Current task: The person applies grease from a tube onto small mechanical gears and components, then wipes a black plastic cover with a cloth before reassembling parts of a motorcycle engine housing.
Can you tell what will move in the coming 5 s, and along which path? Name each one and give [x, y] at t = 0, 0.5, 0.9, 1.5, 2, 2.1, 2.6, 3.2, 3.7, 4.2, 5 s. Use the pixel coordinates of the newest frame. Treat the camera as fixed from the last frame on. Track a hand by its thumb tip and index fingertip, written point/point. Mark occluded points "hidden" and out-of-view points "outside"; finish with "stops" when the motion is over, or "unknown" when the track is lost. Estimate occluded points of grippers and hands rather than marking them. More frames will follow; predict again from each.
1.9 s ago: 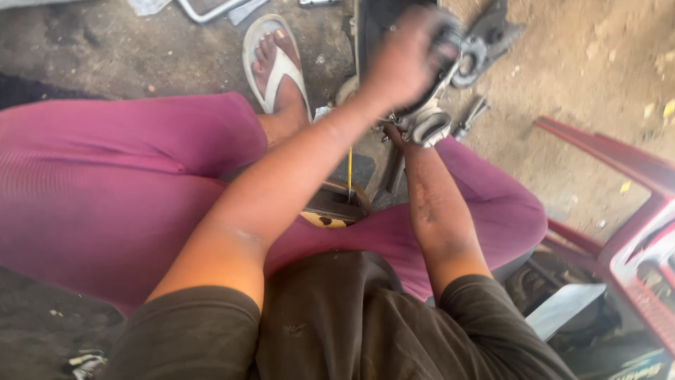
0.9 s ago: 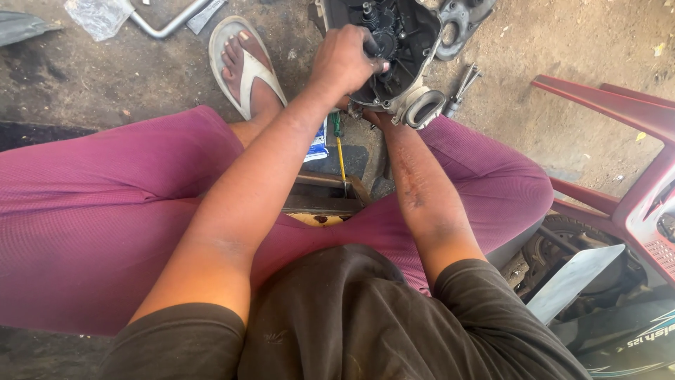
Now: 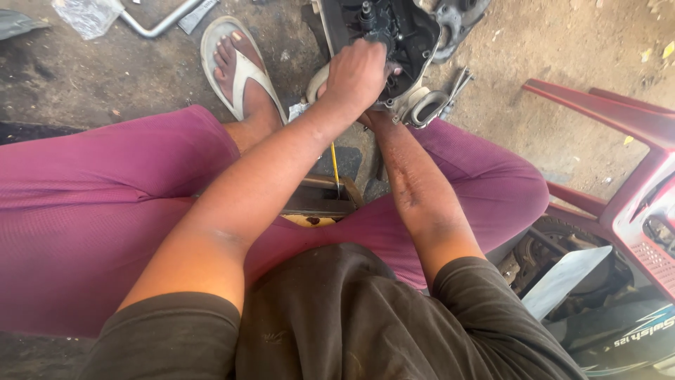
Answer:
metal engine housing cover: [382, 40] [373, 25] [368, 13] outside outside outside [346, 0] outside outside outside [341, 36]
small round metal gear: [378, 44] [370, 39] [366, 33] [360, 25] [354, 17] [350, 14] [349, 14] [348, 13] [352, 15] [358, 19] [336, 23]
left hand: [389, 61]/[376, 57] [393, 139]/[381, 46] [374, 82]/[362, 26] [364, 74]/[353, 10] [376, 76]/[360, 15] [368, 85]/[353, 21] [359, 86]/[363, 21] [357, 72]/[330, 19] [363, 98]/[342, 19] [358, 82]/[362, 21] [320, 83]/[355, 63]
right hand: [344, 93]/[352, 62] [348, 82]/[357, 53] [370, 30]/[370, 13] [358, 36]/[356, 25] [360, 33]/[347, 17] [363, 29]/[350, 12] [358, 36]/[346, 18] unknown

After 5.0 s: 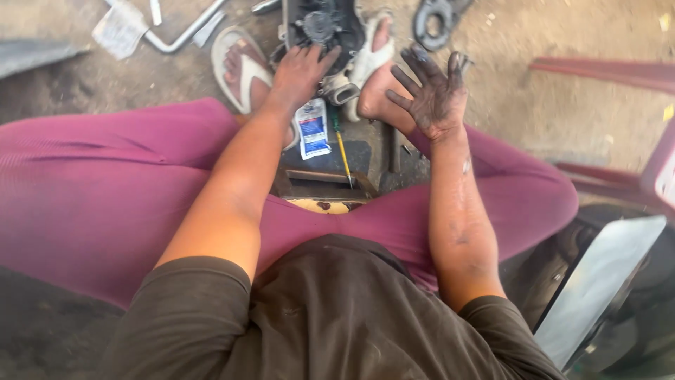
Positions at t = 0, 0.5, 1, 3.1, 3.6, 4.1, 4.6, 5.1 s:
metal engine housing cover: [320, 21] [311, 9] outside outside stops
blue and white grease packet: [312, 129] [312, 129] [312, 129] [312, 129] [312, 129] [303, 121] [339, 102] [397, 112]
dark grey cloth: hidden hidden hidden outside [198, 12] [196, 37] stops
small round metal gear: [319, 25] [314, 14] [310, 12] [333, 19] stops
small metal bushing: hidden hidden hidden hidden hidden outside [431, 83] [443, 122]
left hand: [311, 71]/[337, 46] [298, 61]/[313, 38] [288, 68]/[305, 48] outside [216, 47]/outside [301, 106]/[281, 97] [348, 87]/[345, 65] [392, 134]/[405, 119]
right hand: [457, 59]/[415, 49] [413, 101]/[420, 75] [334, 78]/[346, 64] outside unknown

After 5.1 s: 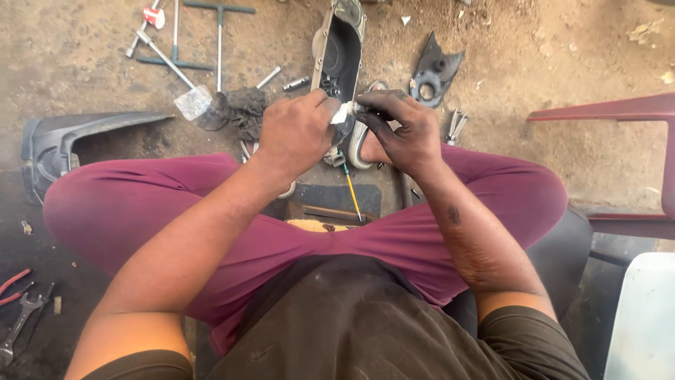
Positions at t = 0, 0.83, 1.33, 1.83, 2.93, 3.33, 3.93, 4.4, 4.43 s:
black plastic cover plate: [436, 72] [436, 72] [436, 72] [440, 75] [456, 100] [443, 79] [416, 80] stops
dark grey cloth: [238, 110] [238, 110] [315, 91] hidden [449, 84] [433, 71] [442, 56] [446, 46] [451, 53]
small metal bushing: [360, 109] [243, 86] hidden hidden hidden hidden hidden hidden hidden
right hand: [361, 118]/[364, 98] [241, 95]/[235, 84] [317, 69]/[315, 69] unknown

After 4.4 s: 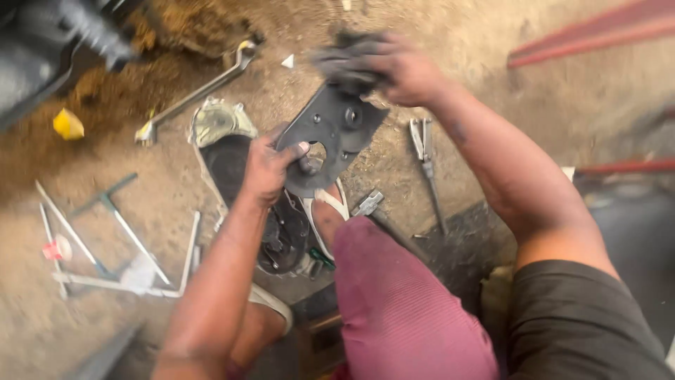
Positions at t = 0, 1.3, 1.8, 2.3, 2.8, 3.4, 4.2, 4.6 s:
black plastic cover plate: [333, 129] [348, 95] [346, 92] [345, 79] [359, 79] [339, 101] [347, 121] [351, 124]
dark grey cloth: [353, 63] [358, 119] [391, 72] [324, 127] [324, 129] [331, 154] [344, 148] [400, 84]
left hand: [306, 147]/[307, 124] [304, 114]/[314, 109] [301, 114]/[304, 109] [296, 106]/[315, 101] [292, 102]/[325, 90] [293, 111]/[303, 110] [296, 114]/[303, 117] [311, 125]/[314, 127]
right hand: [382, 76]/[357, 62] [375, 111]/[365, 98] [387, 101]/[389, 86] [335, 136]/[337, 104] [325, 153]/[320, 130] [334, 179]/[329, 166] [372, 147]/[364, 143] [402, 108]/[397, 86]

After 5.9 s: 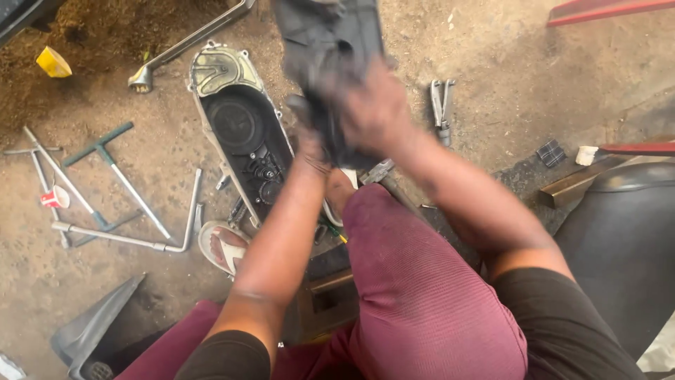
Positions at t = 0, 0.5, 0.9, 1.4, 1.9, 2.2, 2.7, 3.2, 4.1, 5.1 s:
black plastic cover plate: [335, 63] [330, 58] [336, 59] [316, 39] [320, 22] [300, 38] [316, 59] [314, 106] [261, 161] [270, 161]
dark grey cloth: [335, 93] [358, 52] [373, 48] [358, 61] [348, 48] [395, 100] [368, 115] [388, 141] stops
left hand: [291, 105]/[336, 74] [297, 97]/[333, 78] [311, 92]/[347, 79] [290, 58]/[331, 40] [300, 38]/[331, 12] [273, 53]/[322, 33] [290, 80]/[332, 64] [297, 126]/[258, 98] [249, 183]/[237, 169] [260, 173]/[229, 159]
right hand: [328, 97]/[315, 73] [354, 50]/[368, 16] [379, 44]/[395, 14] [362, 61]/[369, 32] [342, 78]/[342, 41] [376, 113]/[367, 89] [376, 113]/[384, 103] [340, 138]/[340, 104] [291, 174]/[290, 157] [278, 158]/[259, 141]

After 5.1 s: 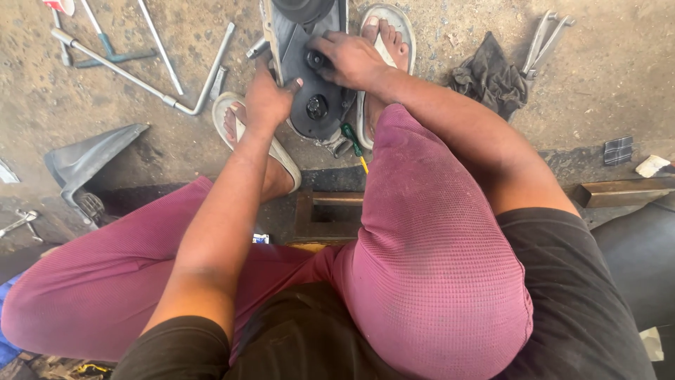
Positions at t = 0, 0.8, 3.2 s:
black plastic cover plate: [315, 72] [330, 55] hidden
dark grey cloth: [489, 79] [489, 79] outside
left hand: [299, 82]/[270, 52] [319, 67]/[314, 14] [331, 327]/[323, 322]
right hand: [323, 72]/[311, 43] [459, 31]/[474, 8] [498, 296]/[431, 213]

